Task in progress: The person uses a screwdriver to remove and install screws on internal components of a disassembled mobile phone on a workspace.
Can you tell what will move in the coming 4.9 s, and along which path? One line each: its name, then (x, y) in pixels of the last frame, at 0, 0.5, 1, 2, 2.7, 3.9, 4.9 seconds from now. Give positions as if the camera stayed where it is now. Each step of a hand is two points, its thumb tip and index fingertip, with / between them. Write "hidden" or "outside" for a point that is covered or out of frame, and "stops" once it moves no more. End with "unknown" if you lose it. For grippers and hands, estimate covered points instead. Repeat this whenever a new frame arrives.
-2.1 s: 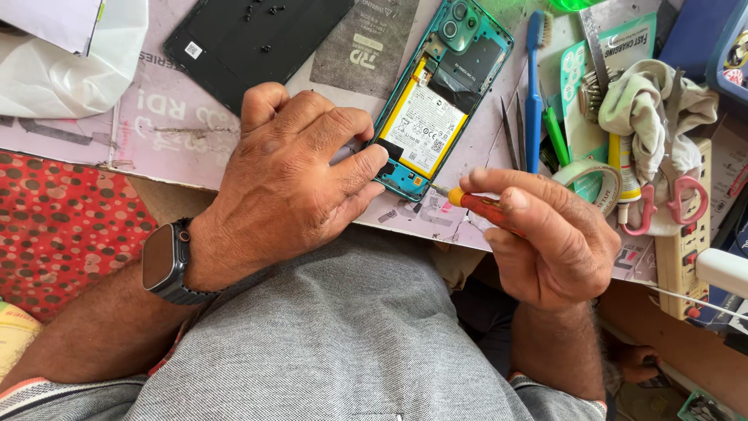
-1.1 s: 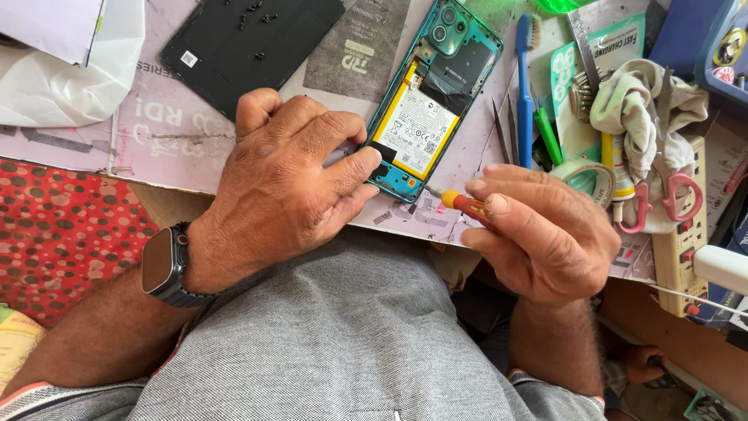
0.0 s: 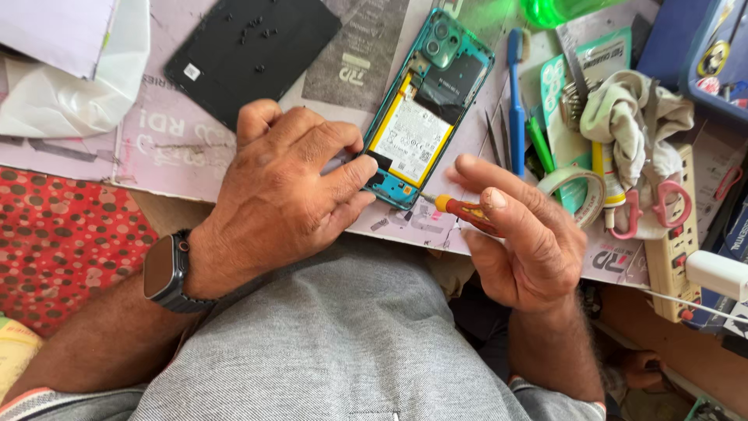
red and yellow screwdriver: (464, 210) (464, 205) (465, 203) (458, 204) (467, 212) outside (383, 106)
left hand: (369, 203)/(368, 169) (369, 200)/(366, 168) (370, 201)/(369, 166) (373, 200)/(368, 163) (377, 212)/(376, 177) (232, 91)/(204, 64) (294, 130)/(283, 129)
right hand: (463, 234)/(490, 196) (469, 224)/(493, 191) (469, 218)/(499, 184) (456, 221)/(486, 193) (467, 219)/(505, 191) (336, 13)/outside (395, 115)/(443, 62)

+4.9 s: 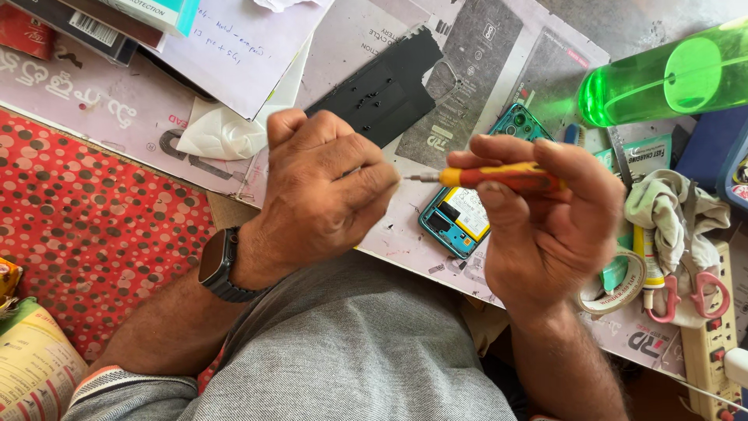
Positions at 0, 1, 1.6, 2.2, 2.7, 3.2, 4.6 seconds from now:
red and yellow screwdriver: (489, 178) (518, 236) (522, 265) (516, 264) (503, 261) (498, 259) (485, 264)
left hand: (397, 182)/(394, 180) (436, 224)/(429, 222) (424, 235)/(431, 216) (423, 234)/(426, 209) (425, 234)/(428, 209) (423, 236)/(427, 211) (429, 247)/(430, 212)
right hand: (494, 185)/(544, 157) (521, 243)/(574, 224) (521, 274)/(570, 266) (515, 279)/(563, 264) (503, 277)/(548, 257) (500, 276)/(544, 256) (480, 280)/(520, 253)

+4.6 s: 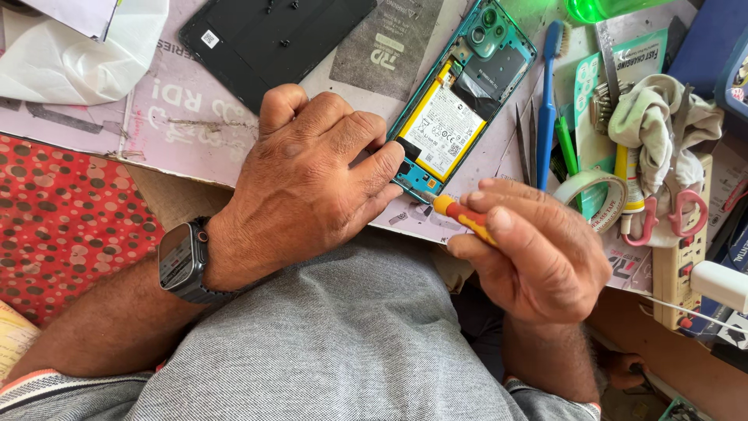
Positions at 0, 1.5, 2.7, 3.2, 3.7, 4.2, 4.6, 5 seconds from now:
red and yellow screwdriver: (463, 216) (476, 208) (500, 235) (499, 232) (497, 222) (486, 216) (478, 212) (477, 210)
left hand: (398, 196)/(395, 153) (400, 193)/(395, 151) (408, 201)/(406, 201) (411, 204)/(401, 203) (406, 193)/(398, 195) (394, 184)/(389, 145) (394, 186)/(386, 147) (395, 187)/(383, 151)
right hand: (458, 235)/(506, 201) (476, 217)/(527, 180) (512, 254)/(588, 230) (516, 251)/(596, 226) (516, 243)/(595, 207) (497, 236)/(560, 208) (488, 229)/(539, 192) (486, 228)/(532, 189)

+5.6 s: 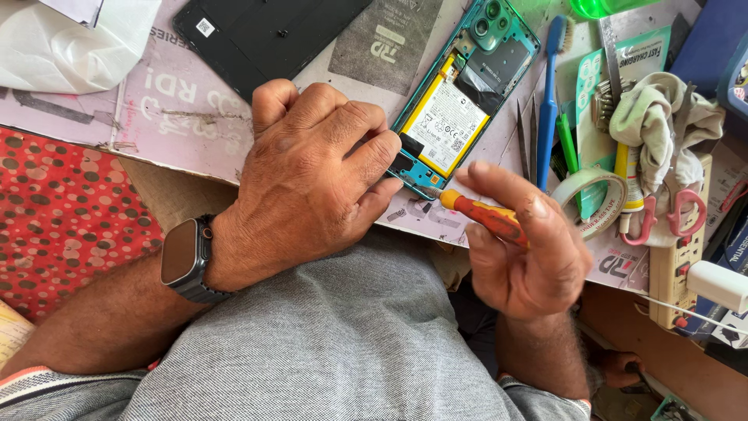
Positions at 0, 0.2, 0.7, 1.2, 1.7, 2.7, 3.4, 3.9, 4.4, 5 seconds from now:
red and yellow screwdriver: (475, 210) (472, 209) (470, 206) (489, 204) (484, 204) (482, 206) (486, 206) (501, 217) (493, 217) (496, 221)
left hand: (398, 186)/(393, 144) (399, 193)/(399, 145) (399, 192)/(397, 144) (400, 193)/(396, 143) (401, 191)/(396, 143) (400, 190)/(397, 144) (402, 189)/(395, 142) (410, 202)/(409, 179) (408, 201)/(403, 195) (407, 198)/(399, 197)
right hand: (469, 233)/(531, 201) (464, 227)/(529, 198) (463, 215)/(516, 197) (493, 217)/(548, 189) (482, 212)/(544, 180) (482, 213)/(543, 181) (492, 212)/(545, 180) (518, 226)/(582, 198) (496, 232)/(577, 199) (493, 232)/(585, 204)

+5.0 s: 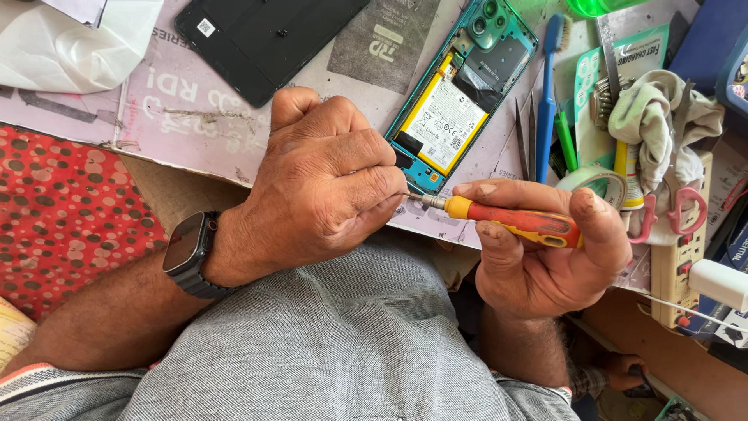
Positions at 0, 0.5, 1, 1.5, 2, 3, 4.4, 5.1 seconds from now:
red and yellow screwdriver: (493, 216) (490, 216) (492, 209) (487, 204) (484, 204) (471, 201) (479, 196) (480, 199)
left hand: (406, 194)/(397, 193) (405, 190)/(397, 182) (402, 185)/(400, 143) (402, 188)/(397, 147) (400, 188)/(396, 149) (405, 187)/(397, 144) (417, 185)/(417, 179) (412, 186)/(416, 162)
right hand: (491, 227)/(581, 199) (488, 225)/(577, 197) (489, 215)/(566, 189) (480, 212)/(551, 184) (475, 213)/(546, 186) (465, 208)/(528, 185) (472, 204)/(545, 176) (476, 210)/(542, 182)

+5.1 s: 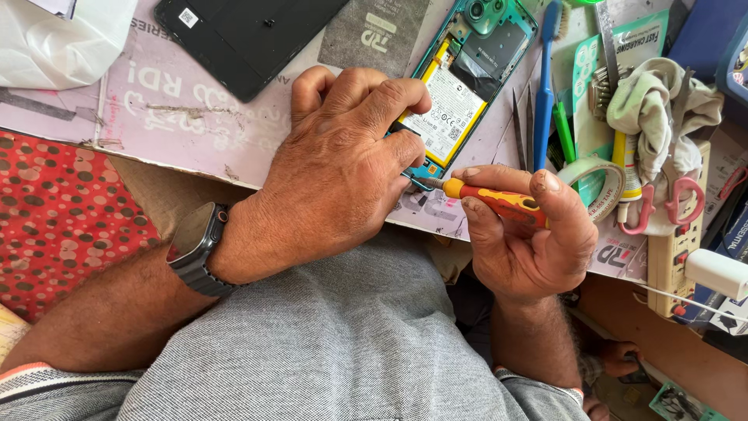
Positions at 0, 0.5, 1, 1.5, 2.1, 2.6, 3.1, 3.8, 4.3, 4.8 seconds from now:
red and yellow screwdriver: (482, 195) (480, 194) (480, 194) (473, 199) (481, 201) (475, 204) (458, 206) (477, 200) (487, 193) (488, 194)
left hand: (409, 181)/(414, 156) (409, 180)/(415, 158) (407, 181)/(413, 161) (412, 178)/(413, 173) (409, 177)/(406, 161) stops
right hand: (476, 206)/(547, 177) (475, 204)/(547, 177) (474, 204)/(546, 175) (463, 210)/(529, 182) (477, 211)/(543, 184) (462, 205)/(531, 186) (449, 209)/(499, 199) (473, 206)/(536, 180) (479, 194)/(564, 169) (476, 195)/(564, 167)

